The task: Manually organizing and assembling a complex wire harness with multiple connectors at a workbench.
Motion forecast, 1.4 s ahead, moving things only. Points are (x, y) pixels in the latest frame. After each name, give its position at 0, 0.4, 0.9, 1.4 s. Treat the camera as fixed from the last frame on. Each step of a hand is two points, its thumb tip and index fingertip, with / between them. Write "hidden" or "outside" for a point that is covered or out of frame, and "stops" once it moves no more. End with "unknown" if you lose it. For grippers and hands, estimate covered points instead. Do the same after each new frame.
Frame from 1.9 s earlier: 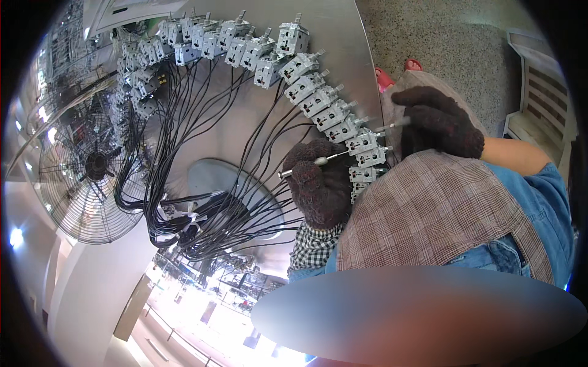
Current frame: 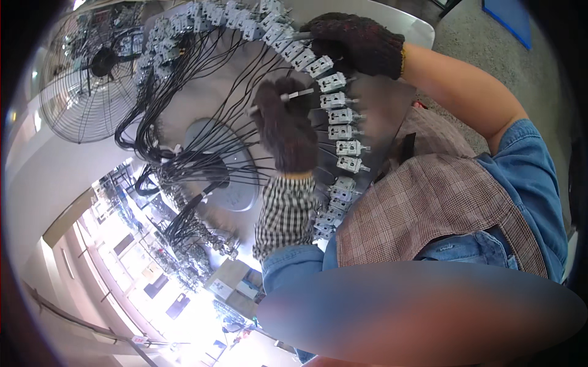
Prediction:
small silver screwdriver: (284, 98) (263, 222) (275, 133) (280, 108)
thin metal pick tool: (301, 36) (307, 40) (314, 45) (360, 33)
turntable with black wire harness and grey connectors: (234, 110) (243, 144) (223, 147) (226, 111)
left hand: (282, 96)/(272, 83) (281, 219)/(282, 197) (267, 136)/(277, 112) (259, 119)/(264, 93)
right hand: (328, 50)/(309, 33) (345, 55)/(325, 28) (335, 59)/(322, 38) (377, 40)/(363, 27)

